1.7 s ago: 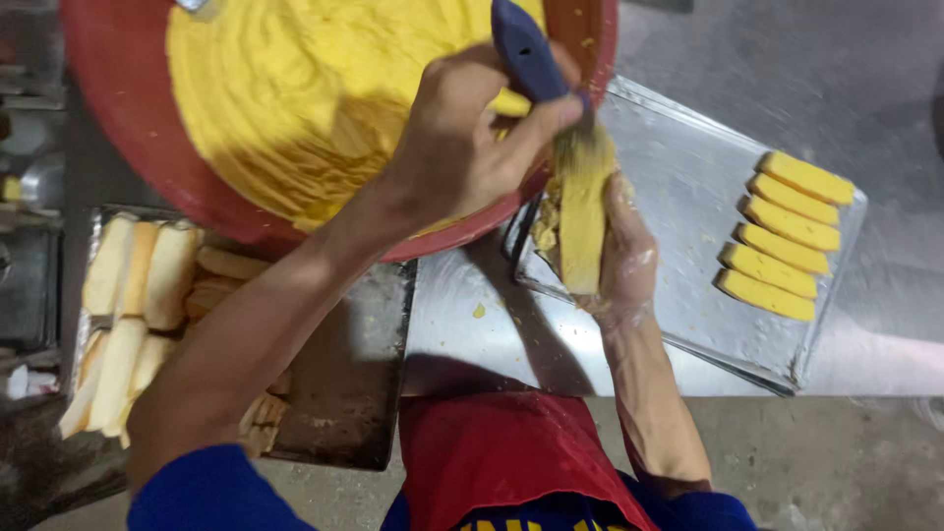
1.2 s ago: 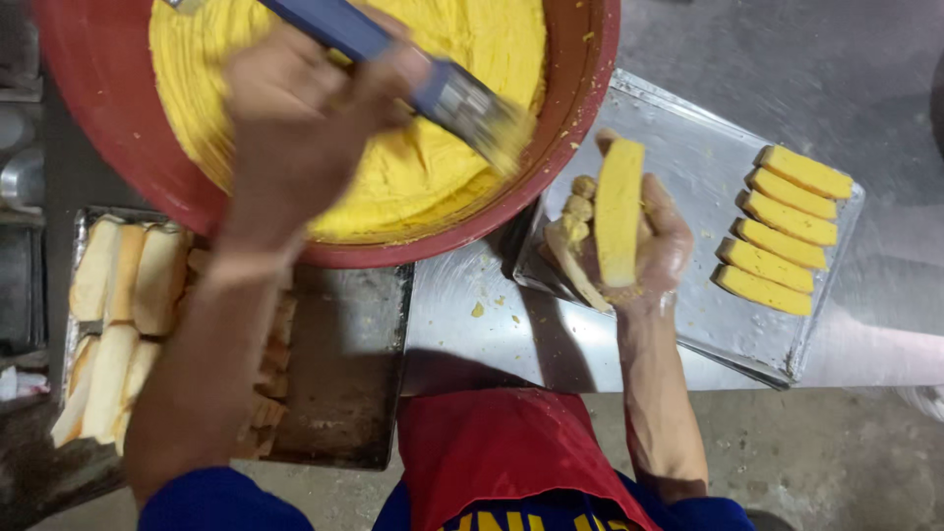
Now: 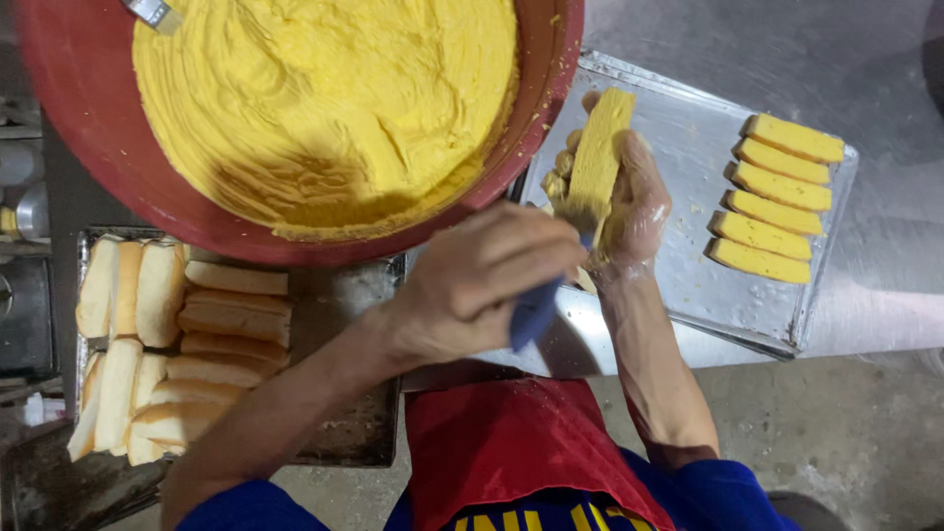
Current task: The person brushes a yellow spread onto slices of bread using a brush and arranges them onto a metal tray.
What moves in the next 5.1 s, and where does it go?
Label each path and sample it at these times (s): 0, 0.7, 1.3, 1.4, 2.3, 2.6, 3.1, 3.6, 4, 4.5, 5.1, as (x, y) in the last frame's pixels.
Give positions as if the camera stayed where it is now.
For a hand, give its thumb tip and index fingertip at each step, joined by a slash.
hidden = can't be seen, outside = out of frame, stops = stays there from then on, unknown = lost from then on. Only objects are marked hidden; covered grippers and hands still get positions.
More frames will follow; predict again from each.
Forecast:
blue-handled brush: (558, 273) (547, 97) (281, 113) (325, 152) (524, 178) (545, 284) (541, 262) (513, 148) (528, 214) (477, 117) (374, 58)
bread slice: (597, 165) (572, 202) (625, 210) (614, 194) (574, 192) (578, 185) (577, 182) (565, 199) (562, 179) (559, 216) (569, 228)
left hand: (566, 278)/(586, 258) (569, 114)/(565, 106) (297, 112)/(281, 109) (329, 146)/(329, 130) (558, 195)/(556, 177) (573, 279)/(571, 259) (563, 273)/(561, 258) (528, 171)/(533, 159) (541, 241)/(544, 230) (504, 126)/(508, 125) (400, 75)/(383, 49)
right hand: (637, 129)/(592, 96) (610, 168)/(571, 143) (654, 191)/(619, 167) (657, 182)/(629, 158) (615, 155)/(569, 137) (616, 144)/(571, 130) (617, 144)/(569, 121) (596, 162)/(553, 150) (599, 146)/(551, 135) (588, 176)/(538, 170) (619, 181)/(552, 172)

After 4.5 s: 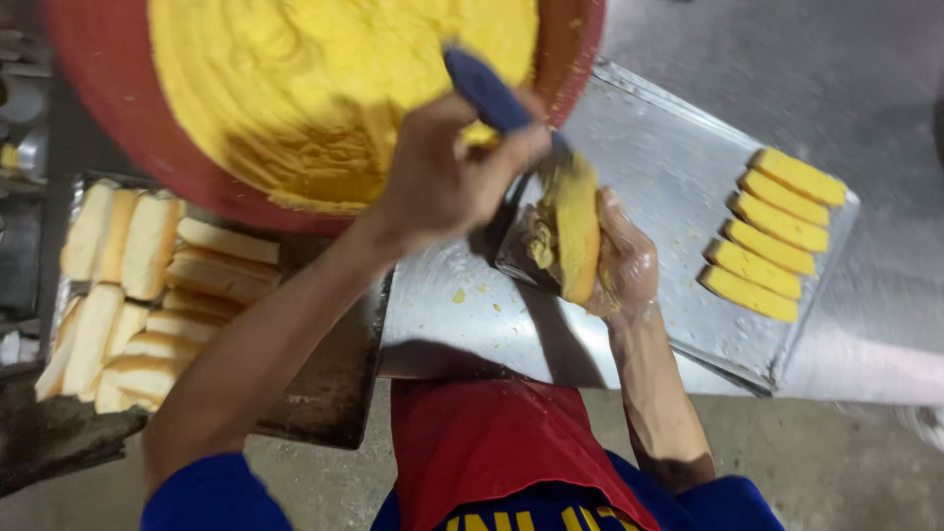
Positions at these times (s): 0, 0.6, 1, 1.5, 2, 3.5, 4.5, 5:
blue-handled brush: (519, 121) (429, 50) (381, 161) (536, 169) (613, 220) (472, 144) (258, 30) (236, 17)
bread slice: (578, 230) (593, 243) (643, 234) (605, 214) (635, 212) (720, 290) (753, 310) (753, 310)
bread slice: (574, 255) (574, 255) (574, 255) (574, 255) (574, 255) (574, 255) (636, 215) (661, 204)
left hand: (546, 133)/(548, 133) (452, 70)/(440, 42) (367, 152)/(376, 135) (555, 197)/(569, 162) (631, 217)/(638, 213) (490, 147)/(488, 136) (282, 42)/(272, 42) (267, 26)/(260, 15)
right hand: (610, 194)/(561, 182) (643, 203)/(577, 187) (711, 194)/(632, 192) (677, 176)/(592, 165) (719, 174)/(614, 165) (680, 312)/(775, 282) (687, 213)/(647, 189) (708, 209)/(681, 171)

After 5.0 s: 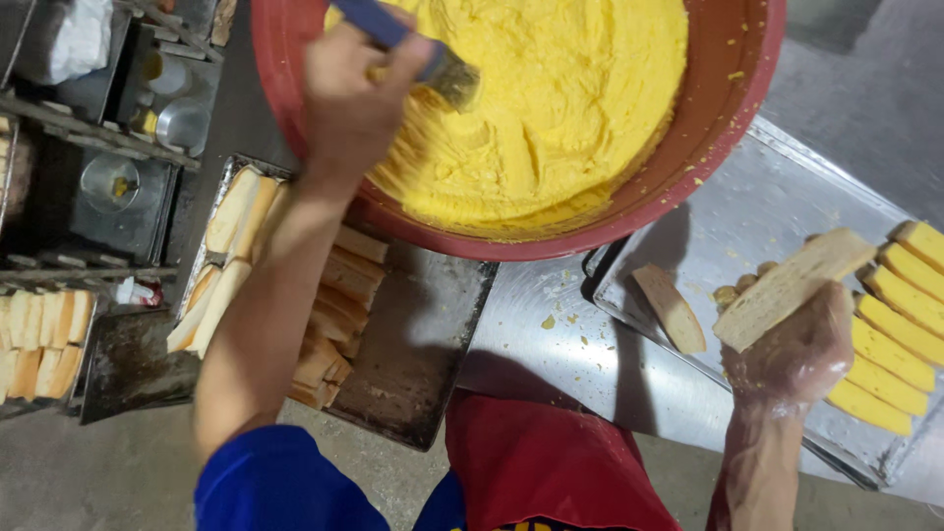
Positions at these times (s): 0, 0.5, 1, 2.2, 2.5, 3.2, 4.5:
blue-handled brush: (406, 44) (718, 252) (777, 355) (439, 21) (408, 42) (737, 206) (716, 137)
bread slice: (794, 288) (757, 299) (783, 270) (760, 314) (773, 303) (792, 280) (746, 280)
left hand: (432, 55)/(426, 44) (754, 274)/(774, 248) (787, 376)/(811, 354) (455, 45)/(439, 33) (406, 25)/(404, 23) (738, 261)/(748, 253) (723, 186)/(721, 171)
right hand: (837, 296)/(807, 247) (772, 271)/(723, 236) (787, 263)/(747, 231) (818, 293)/(751, 259) (823, 294)/(774, 257) (804, 256)/(761, 218) (761, 256)/(715, 236)

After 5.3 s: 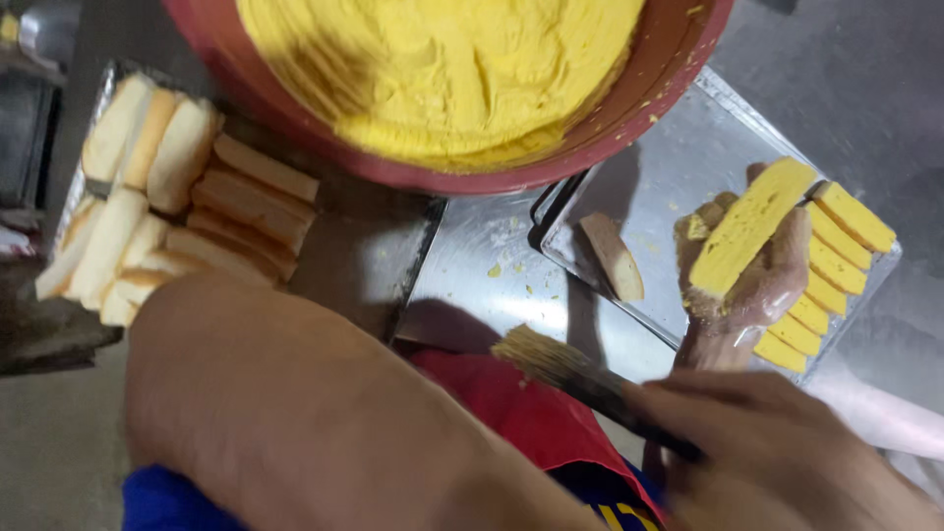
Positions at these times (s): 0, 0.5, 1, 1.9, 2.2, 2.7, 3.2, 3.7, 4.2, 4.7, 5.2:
blue-handled brush: (612, 395) (665, 383) (712, 390) outside (440, 79) (441, 66) (693, 273) (676, 80) (453, 41) (562, 128) (701, 125)
bread slice: (751, 229) (706, 266) (733, 262) (755, 256) (748, 256) (701, 240) (688, 220) (666, 234) (724, 247) (707, 216) (694, 216)
left hand: (717, 331)/(728, 287) (698, 381)/(677, 377) (819, 323)/(786, 305) outside (439, 74)/(452, 50) (452, 63)/(456, 41) (714, 305)/(757, 287) (704, 101)/(711, 87) (462, 45)/(462, 34) (585, 145)/(588, 121) (714, 169)/(722, 169)
right hand: (801, 207)/(745, 172) (711, 413)/(679, 382) (792, 421)/(796, 398) (823, 265)/(781, 229) (800, 262)/(771, 227) (763, 227)/(710, 187) (750, 206)/(697, 180) (730, 209)/(673, 179) (791, 232)/(734, 201) (776, 198)/(730, 150) (761, 191)/(718, 144)

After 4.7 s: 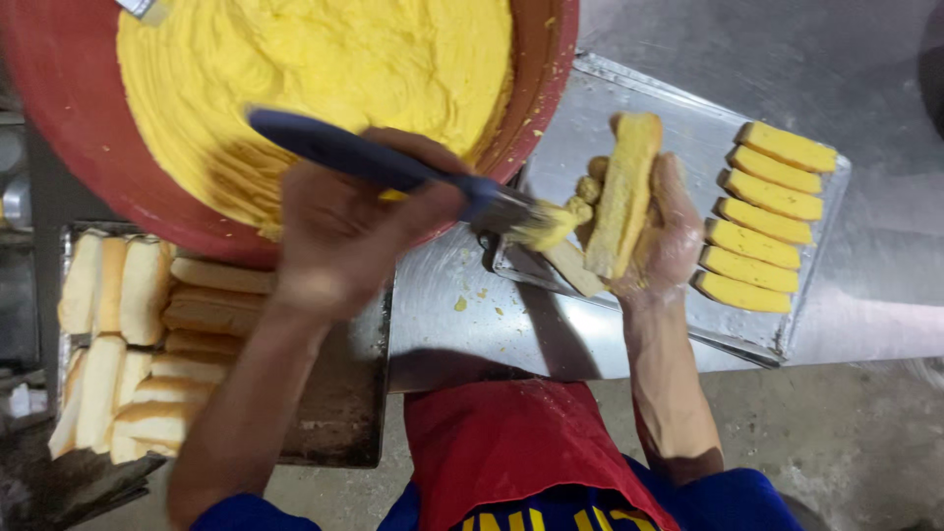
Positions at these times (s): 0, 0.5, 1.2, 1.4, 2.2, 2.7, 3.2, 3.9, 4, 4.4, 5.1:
blue-handled brush: (420, 180) (558, 129) (542, 196) (549, 77) (556, 130) (624, 74) (555, 89) (312, 64) (271, 49) (274, 81) (575, 201)
bread slice: (624, 195) (608, 200) (593, 199) (595, 212) (602, 205) (619, 201) (619, 219) (626, 213) (620, 207) (619, 213) (614, 214)
left hand: (447, 189)/(444, 164) (586, 165)/(594, 162) (567, 227)/(573, 218) (566, 114)/(570, 104) (580, 130)/(576, 114) (655, 91)/(647, 81) (579, 95)/(576, 86) (351, 91)/(334, 78) (305, 63)/(282, 59) (291, 74)/(292, 65) (604, 199)/(609, 178)
right hand: (679, 159)/(623, 126) (659, 160)/(606, 126) (640, 173)/(591, 148) (634, 171)/(582, 165) (684, 163)/(581, 153) (718, 170)/(609, 153) (643, 196)/(616, 156) (650, 178)/(605, 163) (645, 173)/(598, 159) (640, 182)/(600, 159) (641, 188)/(618, 152)

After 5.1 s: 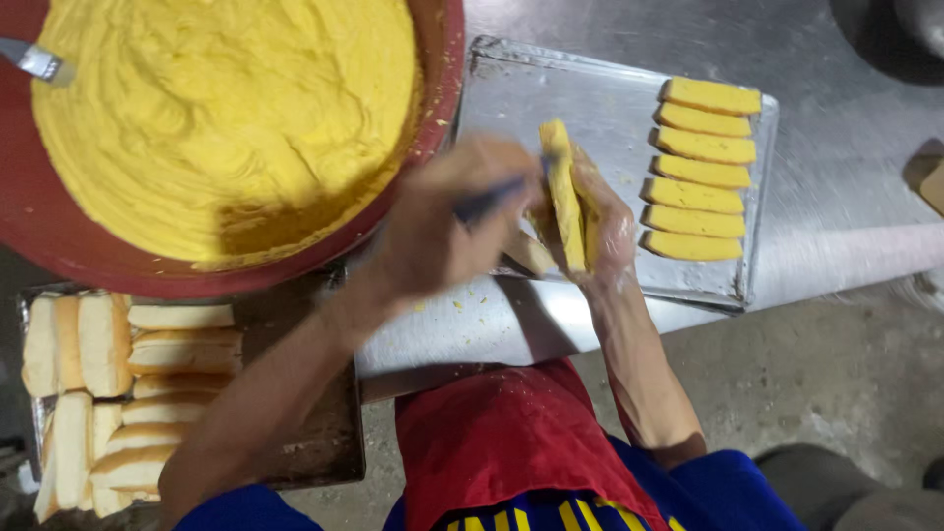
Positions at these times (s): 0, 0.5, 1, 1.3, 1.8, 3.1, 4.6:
blue-handled brush: (504, 192) (488, 265) (538, 301) (508, 196) (444, 213) (142, 342) (297, 174)
bread slice: (563, 196) (585, 175) (589, 184) (584, 190) (661, 266) (680, 271) (680, 271)
bread slice: (528, 252) (528, 252) (528, 252) (528, 252) (528, 252) (491, 224) (592, 211)
left hand: (533, 184)/(531, 163) (518, 271)/(509, 242) (557, 296)/(566, 285) (536, 209)/(538, 192) (465, 218)/(457, 201) (138, 336)/(127, 329) (295, 178)/(295, 161)
right hand: (582, 166)/(556, 134) (603, 157)/(601, 122) (613, 157)/(599, 138) (614, 165)/(595, 140) (628, 288)/(618, 240) (494, 245)/(496, 197) (638, 205)/(617, 195)

